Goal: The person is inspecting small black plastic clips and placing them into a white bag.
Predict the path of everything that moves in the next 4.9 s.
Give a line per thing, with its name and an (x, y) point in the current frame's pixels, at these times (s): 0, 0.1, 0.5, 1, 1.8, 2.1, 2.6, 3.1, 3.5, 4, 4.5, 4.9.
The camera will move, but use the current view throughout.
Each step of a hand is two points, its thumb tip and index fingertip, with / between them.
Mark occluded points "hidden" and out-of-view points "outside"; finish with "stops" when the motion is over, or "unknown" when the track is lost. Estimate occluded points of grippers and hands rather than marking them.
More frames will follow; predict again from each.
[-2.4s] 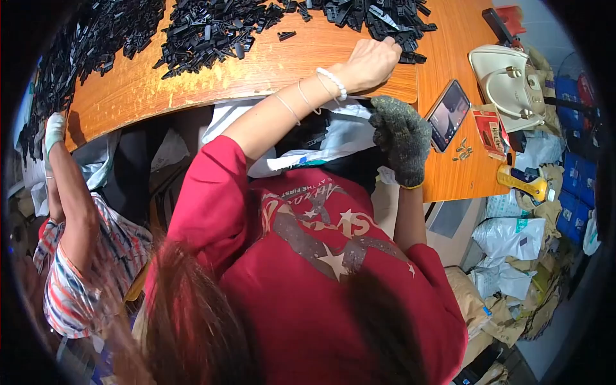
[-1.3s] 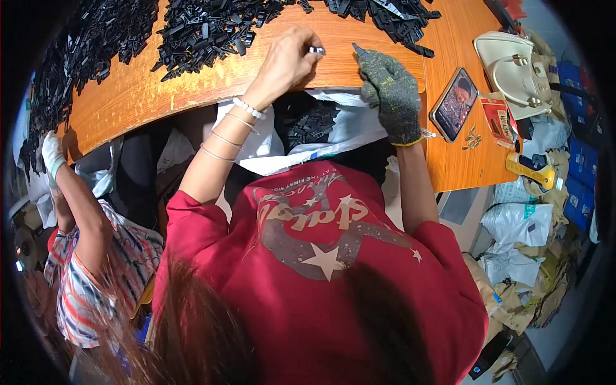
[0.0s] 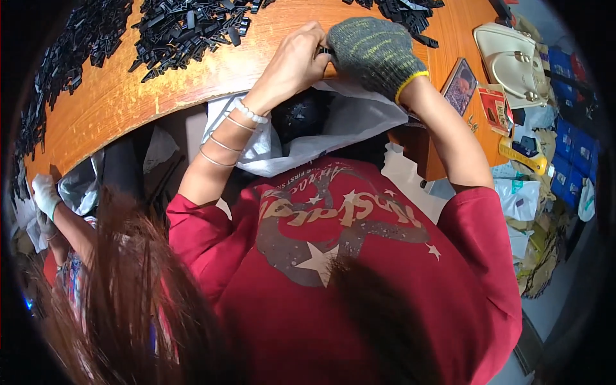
black pronged plastic clip: (329, 51) (329, 50) (347, 55) (376, 77) hidden hidden hidden hidden hidden hidden hidden hidden
black pronged plastic clip: hidden hidden (433, 48) (433, 48) (423, 51) (381, 70) (377, 57) (357, 64) (345, 58) (352, 60) (382, 89) (380, 87)
small black plastic clip cap: hidden hidden hidden hidden hidden hidden hidden (339, 56) (332, 56) (324, 49) hidden hidden
left hand: (323, 55)/(320, 48) (322, 54)/(318, 47) (319, 52)/(313, 46) (355, 70)/(352, 67) (401, 42)/(396, 37) (362, 54)/(369, 48) (337, 35)/(327, 33) (338, 60)/(337, 49) (333, 63)/(334, 53) (325, 52)/(325, 42) (354, 73)/(353, 80) (353, 55)/(353, 76)
right hand: (333, 64)/(336, 46) (335, 56)/(336, 42) (345, 73)/(338, 53) (370, 92)/(362, 70) (421, 83)/(413, 74) (382, 72)/(383, 52) (384, 65)/(377, 53) (365, 77)/(361, 55) (343, 67)/(353, 55) (345, 64)/(346, 53) (371, 91)/(363, 73) (371, 93)/(364, 74)

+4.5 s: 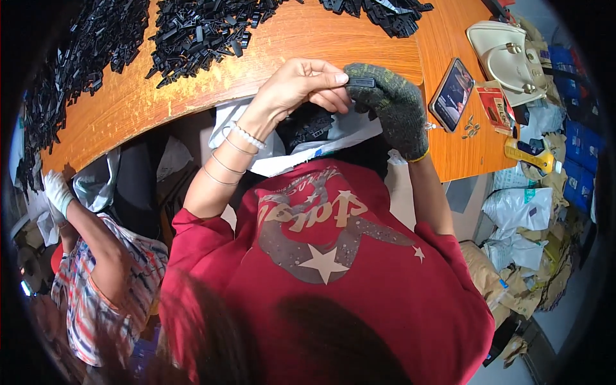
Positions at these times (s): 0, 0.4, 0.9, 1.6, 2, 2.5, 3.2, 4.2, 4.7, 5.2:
black pronged plastic clip: hidden hidden hidden (395, 46) (385, 39) (378, 42) (371, 45) (351, 61) (356, 61) (347, 61)
left hand: (343, 76)/(345, 84) (341, 60)/(346, 81) (373, 37)/(373, 34) (387, 55)/(374, 52) (326, 12)/(323, 7) (315, 33)/(311, 25) (334, 57)/(333, 48) stops
right hand: (361, 92)/(352, 76) (362, 95)/(355, 78) (374, 96)/(361, 95) (392, 87)/(392, 63) (392, 58)/(382, 45) (385, 62)/(376, 47) (378, 61)/(372, 50) (362, 75)/(361, 61) (368, 79)/(360, 66) (356, 62)/(359, 54)

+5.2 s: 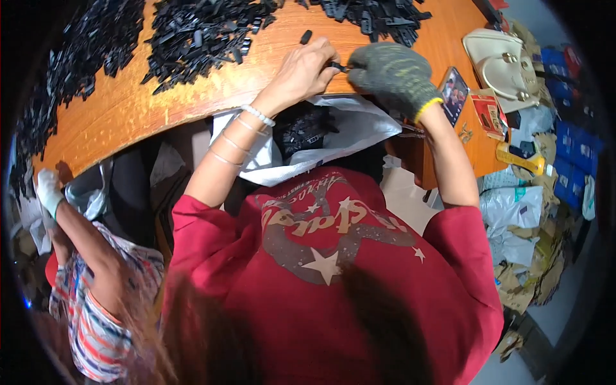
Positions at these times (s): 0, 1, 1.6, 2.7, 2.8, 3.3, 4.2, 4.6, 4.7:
black pronged plastic clip: (347, 69) (358, 78) (358, 97) hidden hidden hidden hidden hidden hidden
small black plastic clip cap: (336, 65) (328, 77) hidden hidden hidden hidden hidden hidden hidden
small black plastic clip cap: (306, 37) (306, 37) (306, 37) (306, 37) (306, 37) (322, 52) (321, 68) stops
black pronged plastic clip: hidden hidden hidden (362, 77) (360, 79) (354, 76) (337, 67) (330, 68) (328, 68)
left hand: (335, 69)/(333, 59) (333, 79)/(324, 78) (348, 94)/(327, 92) (347, 81)/(330, 87) (347, 80)/(330, 86) (318, 51)/(312, 44) (318, 68)/(322, 58) (314, 72)/(313, 50) (317, 71)/(315, 49)
right hand: (357, 71)/(360, 63) (360, 95)/(356, 77) (358, 114)/(350, 99) (355, 88)/(370, 55) (355, 89)/(365, 58) (358, 96)/(353, 82) (343, 74)/(344, 58) (330, 77)/(335, 69) (328, 75)/(333, 64)

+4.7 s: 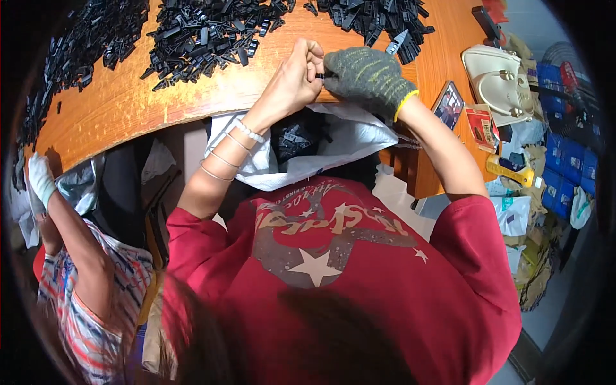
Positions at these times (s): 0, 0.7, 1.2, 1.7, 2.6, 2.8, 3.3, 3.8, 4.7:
small black plastic clip cap: (320, 75) (330, 91) hidden hidden hidden hidden hidden hidden hidden
black pronged plastic clip: (329, 75) (369, 93) (364, 99) hidden hidden hidden hidden hidden hidden
black pronged plastic clip: hidden (372, 44) (372, 44) (362, 38) (368, 81) (350, 75) (347, 69) (338, 66) (361, 95)
left hand: (318, 78)/(318, 55) (325, 72)/(351, 80) (350, 87)/(346, 75) (371, 49)/(351, 45) (328, 57)/(321, 53) (334, 60)/(328, 56) (339, 63)/(333, 58) (329, 71)/(326, 61) (334, 82)/(337, 86)
right hand: (329, 82)/(334, 71) (373, 101)/(365, 86) (362, 112)/(353, 97) (382, 111)/(373, 96) (368, 97)/(370, 82) (357, 92)/(356, 76) (351, 70)/(356, 61) (344, 65)/(348, 61) (358, 101)/(347, 84)

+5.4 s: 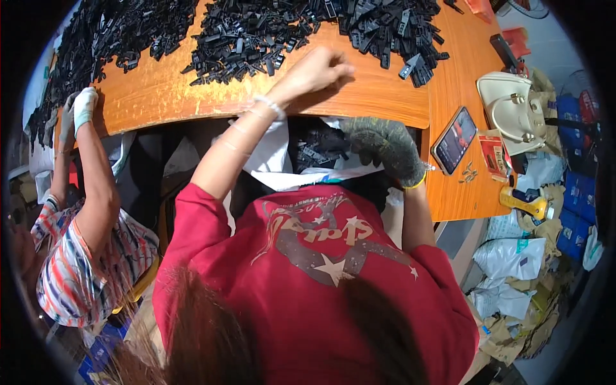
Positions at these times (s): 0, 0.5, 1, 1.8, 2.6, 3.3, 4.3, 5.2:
black pronged plastic clip: hidden (346, 59) (373, 84) (354, 91) (367, 89) (362, 90) (347, 91) (366, 110)
small black plastic clip cap: hidden hidden hidden (308, 70) (341, 87) (343, 89) (338, 88) hidden
left hand: (354, 69)/(342, 72) (345, 66)/(333, 60) (305, 81)/(300, 81) (302, 69)/(314, 55) (338, 88)/(338, 82) (339, 89)/(338, 82) (338, 92)/(336, 84) (354, 100)/(349, 100)
right hand: (368, 135)/(348, 129) (359, 120)/(358, 101) (355, 104)/(353, 88) (362, 111)/(353, 99) (376, 109)/(368, 93) (370, 106)/(359, 94) (347, 99)/(355, 88) (360, 123)/(357, 110)

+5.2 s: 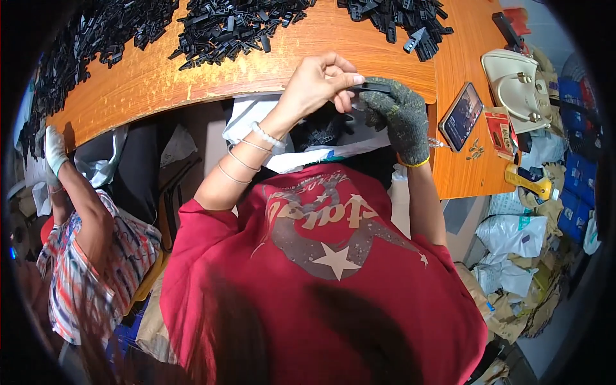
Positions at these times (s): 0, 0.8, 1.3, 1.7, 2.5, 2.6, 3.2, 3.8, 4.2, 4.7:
black pronged plastic clip: hidden hidden (375, 68) (375, 56) (365, 61) (364, 59) (361, 60) (360, 60) (361, 60) (373, 71)
small black plastic clip cap: hidden hidden hidden hidden (313, 37) (319, 40) (342, 56) stops
left hand: (360, 77)/(354, 77) (387, 42)/(390, 38) (367, 90)/(387, 73) (257, 47)/(237, 30) (307, 47)/(306, 37) (309, 52)/(311, 44) (341, 60)/(343, 53) (346, 50)/(339, 48) (349, 53)/(342, 45) (344, 60)/(341, 53)
right hand: (368, 101)/(363, 87) (380, 121)/(371, 106) (370, 83)/(368, 63) (363, 97)/(365, 75) (366, 85)/(365, 66) (365, 84)/(364, 65) (359, 91)/(362, 69) (360, 93)/(362, 70) (363, 94)/(362, 69) (382, 93)/(376, 74)

